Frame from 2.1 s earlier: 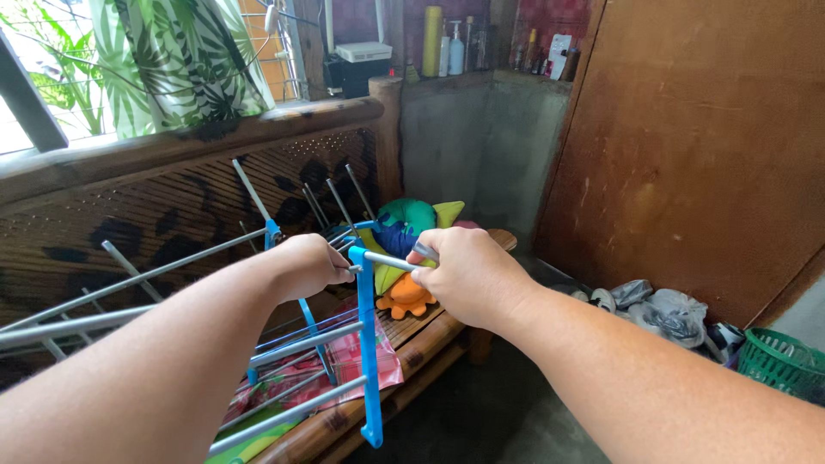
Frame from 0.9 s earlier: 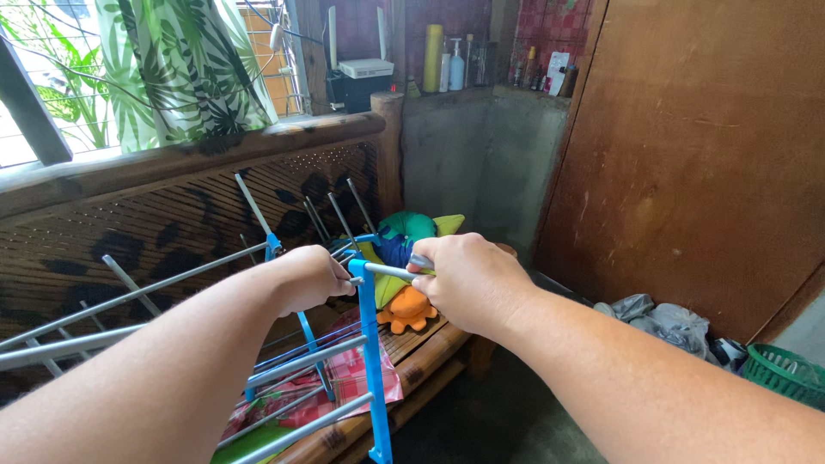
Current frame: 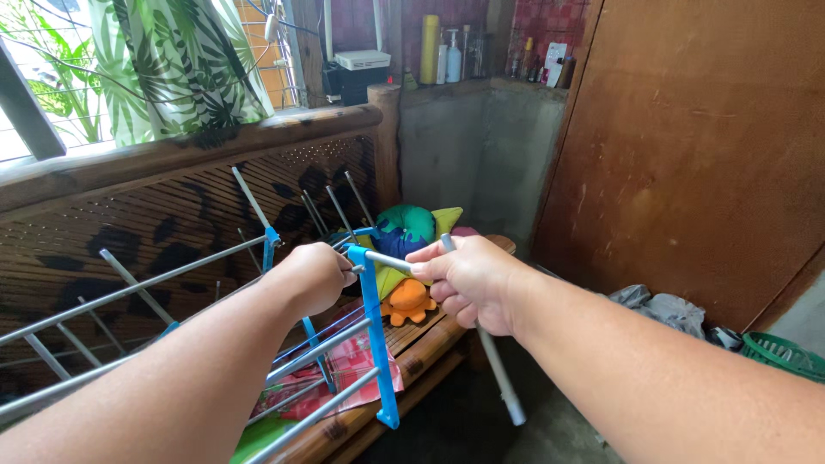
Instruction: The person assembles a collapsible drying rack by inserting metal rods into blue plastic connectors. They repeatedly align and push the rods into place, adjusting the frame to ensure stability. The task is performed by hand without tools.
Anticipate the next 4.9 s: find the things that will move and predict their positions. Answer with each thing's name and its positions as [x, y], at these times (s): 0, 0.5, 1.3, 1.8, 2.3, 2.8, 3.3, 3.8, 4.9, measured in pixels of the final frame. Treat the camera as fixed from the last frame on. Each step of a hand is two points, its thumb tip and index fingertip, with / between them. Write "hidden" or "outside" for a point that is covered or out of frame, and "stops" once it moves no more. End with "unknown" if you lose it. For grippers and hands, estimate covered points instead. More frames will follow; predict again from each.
drying rack section with blue connectors: [309, 361] [305, 359] [313, 355] [313, 353] [338, 352] [360, 358] [370, 354] [374, 358] [411, 353]
short gray metal rod: [415, 269] [405, 273] [433, 262] [429, 267] [433, 257] [435, 250] [429, 252] [481, 247] [484, 255]
short gray metal rod: [485, 335] [412, 269] [505, 264] [498, 306] [497, 268] [456, 245] [434, 244] [444, 250] [483, 248]
left hand: [355, 280]/[351, 277] [345, 283]/[342, 279] [356, 278]/[353, 276] [356, 261]/[357, 260] [343, 212]/[376, 255] [366, 222]/[371, 247] [379, 223]/[386, 245] [389, 220]/[398, 239] [430, 211]/[438, 235]
right hand: [417, 268]/[409, 265] [405, 281]/[398, 271] [438, 284]/[421, 276] [414, 265]/[397, 252] [438, 270]/[414, 245] [431, 257]/[413, 248] [397, 253]/[405, 255] [424, 255]/[434, 237] [459, 251]/[458, 251]

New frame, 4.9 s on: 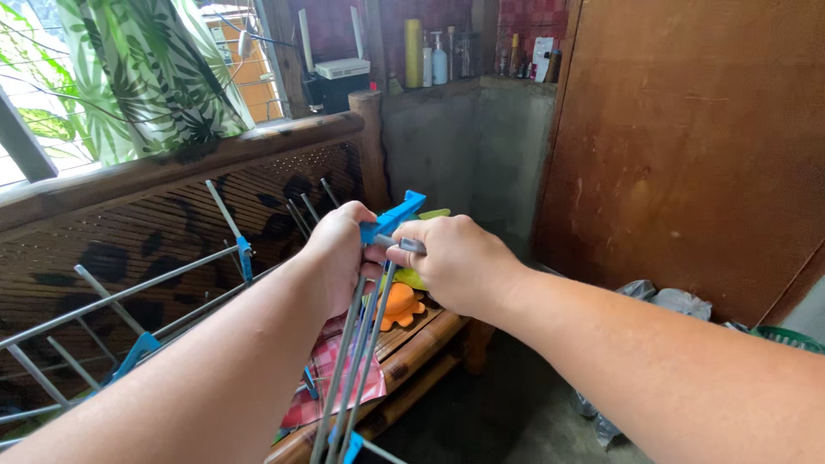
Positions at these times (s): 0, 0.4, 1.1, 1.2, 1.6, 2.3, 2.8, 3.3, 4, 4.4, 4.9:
drying rack section with blue connectors: [353, 354] [365, 348] [371, 355] [381, 349] [368, 351] [374, 349] [373, 351] [359, 354] [373, 343] [370, 340] [362, 343]
short gray metal rod: [419, 255] [465, 284] [450, 271] [475, 274] [480, 244] [450, 266] [444, 260] [438, 248] [434, 238] [433, 257] [358, 232]
short gray metal rod: [418, 247] [500, 307] [440, 241] [507, 278] [487, 249] [440, 240] [437, 240] [482, 215] [464, 234] [458, 240] [537, 262]
left hand: [373, 214]/[379, 237] [382, 221]/[388, 245] [387, 225]/[398, 250] [389, 225]/[392, 251] [377, 211]/[379, 231] [387, 223]/[391, 249] [392, 219]/[399, 243] [368, 217]/[369, 237] [362, 212]/[368, 232] [362, 220]/[368, 240] [285, 225]/[291, 244]
right hand: [390, 252]/[395, 251] [405, 252]/[411, 272] [398, 251]/[408, 279] [413, 252]/[419, 280] [407, 238]/[414, 241] [404, 255]/[404, 279] [407, 248]/[410, 275] [453, 227]/[456, 248] [424, 237]/[448, 259] [421, 255]/[444, 283] [477, 202]/[465, 225]

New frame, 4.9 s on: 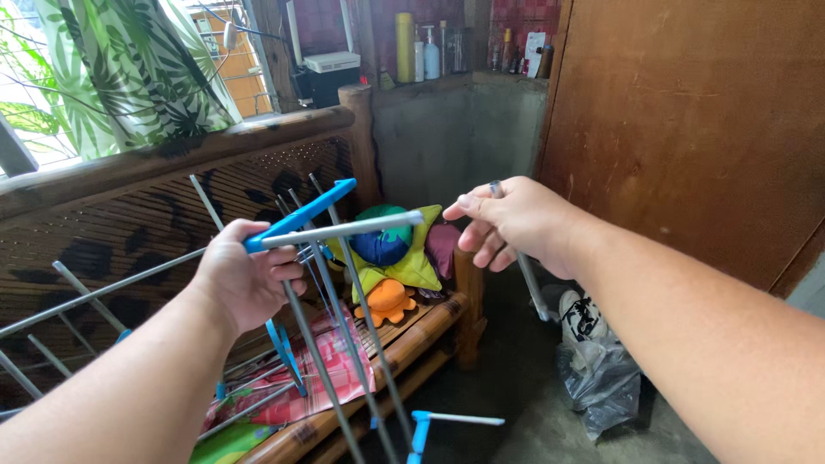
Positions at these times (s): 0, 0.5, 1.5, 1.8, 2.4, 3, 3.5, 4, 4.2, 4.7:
drying rack section with blue connectors: [346, 342] [380, 351] [342, 366] [291, 384] [255, 398] [262, 372] [255, 382] [256, 378] [244, 377] [240, 366]
short gray metal rod: [342, 229] [293, 228] [222, 432] hidden hidden hidden hidden hidden hidden outside
short gray metal rod: [521, 258] [530, 261] [452, 299] [366, 322] [352, 261] [353, 255] [381, 268] [365, 241] [389, 261] [373, 238]
left hand: [266, 222]/[272, 242] [242, 232]/[243, 257] [252, 312]/[267, 323] [311, 298]/[313, 300] [283, 302]/[281, 308] [295, 278]/[292, 287] [303, 280]/[301, 284] [315, 237]/[316, 235] [322, 243]/[321, 242] [319, 221]/[314, 228]
right hand: [460, 197]/[449, 221] [465, 193]/[453, 218] [422, 221]/[422, 230] [322, 236]/[332, 248] [338, 258]/[339, 261] [333, 254]/[337, 249] [349, 251]/[345, 266] [338, 235]/[344, 242] [350, 238]/[343, 255] [367, 245]/[368, 240]

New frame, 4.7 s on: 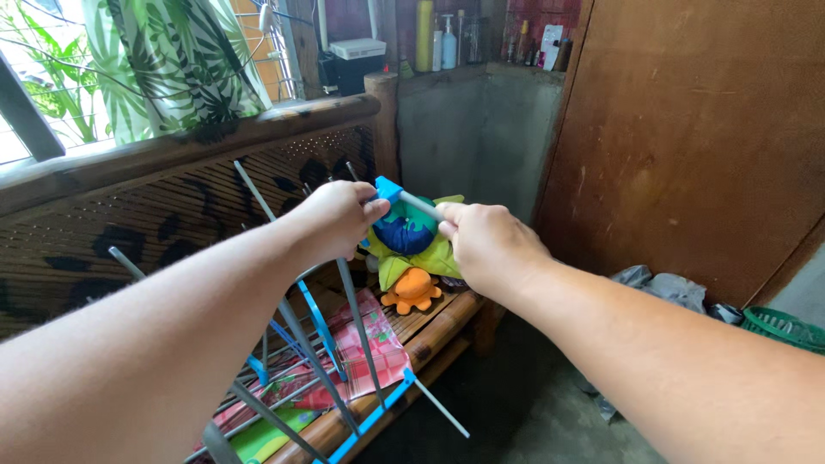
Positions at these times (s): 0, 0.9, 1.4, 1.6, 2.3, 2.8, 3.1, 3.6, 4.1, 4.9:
drying rack section with blue connectors: [316, 348] [328, 350] [351, 341] [358, 348] [466, 319] [444, 351] [421, 349] [416, 343] [414, 333] [381, 348]
short gray metal rod: [219, 445] hidden hidden hidden [390, 413] [360, 397] [343, 398] [328, 400] [315, 420] hidden
short gray metal rod: [449, 222] [447, 231] [454, 239] [459, 242] [531, 218] [538, 238] [526, 245] [511, 239] [466, 235] [474, 222]
left hand: [391, 205]/[379, 212] [390, 222]/[379, 212] [398, 226]/[391, 218] [416, 235]/[409, 230] [412, 295]/[405, 298] [406, 274]/[394, 283] [397, 270]/[384, 269] [377, 272]/[367, 277] [403, 246]/[393, 240] [411, 192]/[415, 225]
right hand: [446, 229]/[441, 224] [437, 233]/[428, 221] [451, 244]/[445, 232] [442, 237]/[436, 237] [520, 221]/[499, 211] [542, 243]/[532, 230] [532, 252]/[515, 243] [516, 237]/[504, 234] [464, 241]/[452, 238] [469, 224]/[476, 244]

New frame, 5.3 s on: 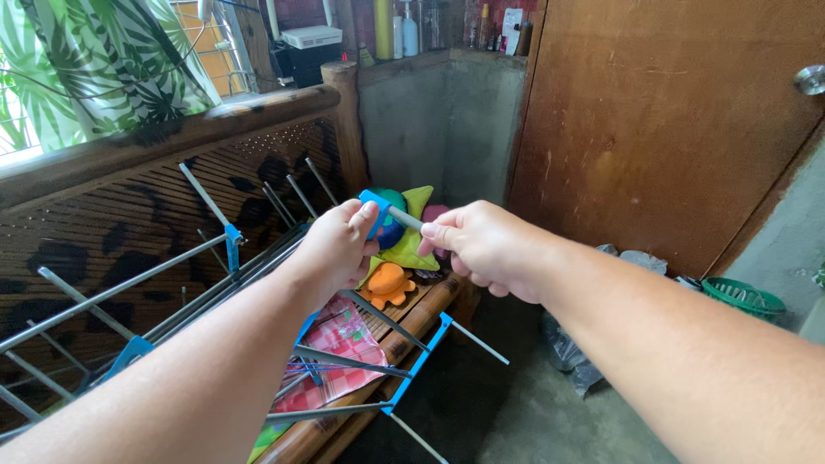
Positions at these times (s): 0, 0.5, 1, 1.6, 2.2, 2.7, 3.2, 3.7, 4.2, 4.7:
drying rack section with blue connectors: [355, 354] [350, 356] [356, 346] [364, 351] [389, 343] [382, 387] [393, 386] [368, 378] [353, 412] [341, 418]
short gray metal rod: [438, 235] [440, 231] [445, 238] [459, 240] [483, 268] [474, 281] [471, 265] [441, 255] [420, 235] [485, 280]
left hand: [373, 204]/[377, 229] [379, 206]/[383, 229] [384, 208]/[391, 229] [399, 207]/[401, 231] [399, 252]/[382, 262] [396, 274]/[376, 278] [388, 274]/[378, 289] [354, 268]/[347, 288] [367, 253]/[354, 254] [389, 263]/[377, 254]
right hand: [433, 232]/[428, 259] [433, 231]/[432, 232] [426, 232]/[415, 246] [437, 230]/[426, 247] [439, 234]/[433, 243] [425, 263]/[425, 268] [422, 261]/[425, 260] [390, 251]/[393, 251] [412, 237]/[414, 243] [439, 246]/[425, 265]

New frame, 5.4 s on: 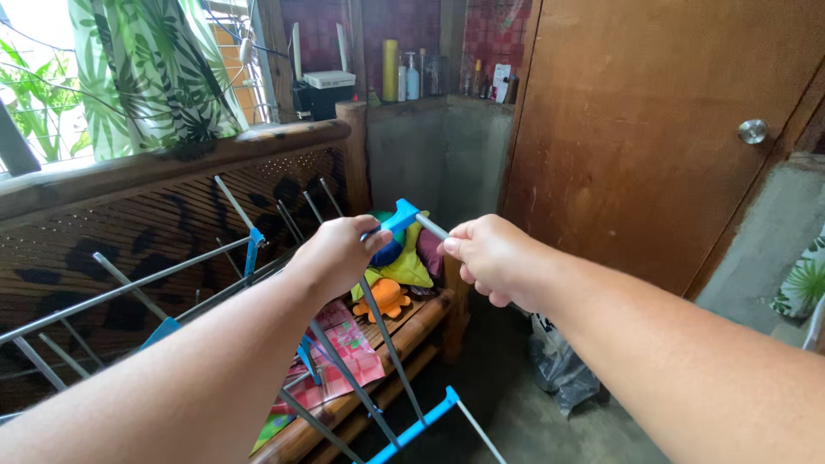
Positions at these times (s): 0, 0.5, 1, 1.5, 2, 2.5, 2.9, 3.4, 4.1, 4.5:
drying rack section with blue connectors: [348, 367] [367, 335] [378, 334] [411, 313] [411, 332] [401, 323] [400, 300] [391, 317] [387, 322] [377, 333]
short gray metal rod: hidden hidden [302, 410] [441, 340] [454, 247] [451, 251] [446, 267] [454, 245] [474, 251] [466, 277]
short gray metal rod: [454, 241] [461, 231] [471, 214] [515, 183] [445, 179] [466, 159] [481, 143] [426, 149] [449, 163] [428, 203]
left hand: [391, 236]/[378, 230] [386, 225]/[376, 229] [404, 231]/[391, 227] [402, 252]/[392, 265] [403, 225]/[405, 238] [393, 209]/[400, 222] [399, 208]/[405, 224] [371, 208]/[382, 221] [394, 206]/[402, 226] [433, 232]/[424, 246]
right hand: [450, 244]/[440, 258] [472, 232]/[464, 242] [472, 218]/[463, 214] [528, 197]/[524, 172] [447, 250]/[445, 245] [433, 255]/[432, 254] [430, 268]/[426, 282] [540, 140]/[519, 118] [430, 270]/[420, 244] [435, 205]/[423, 194]

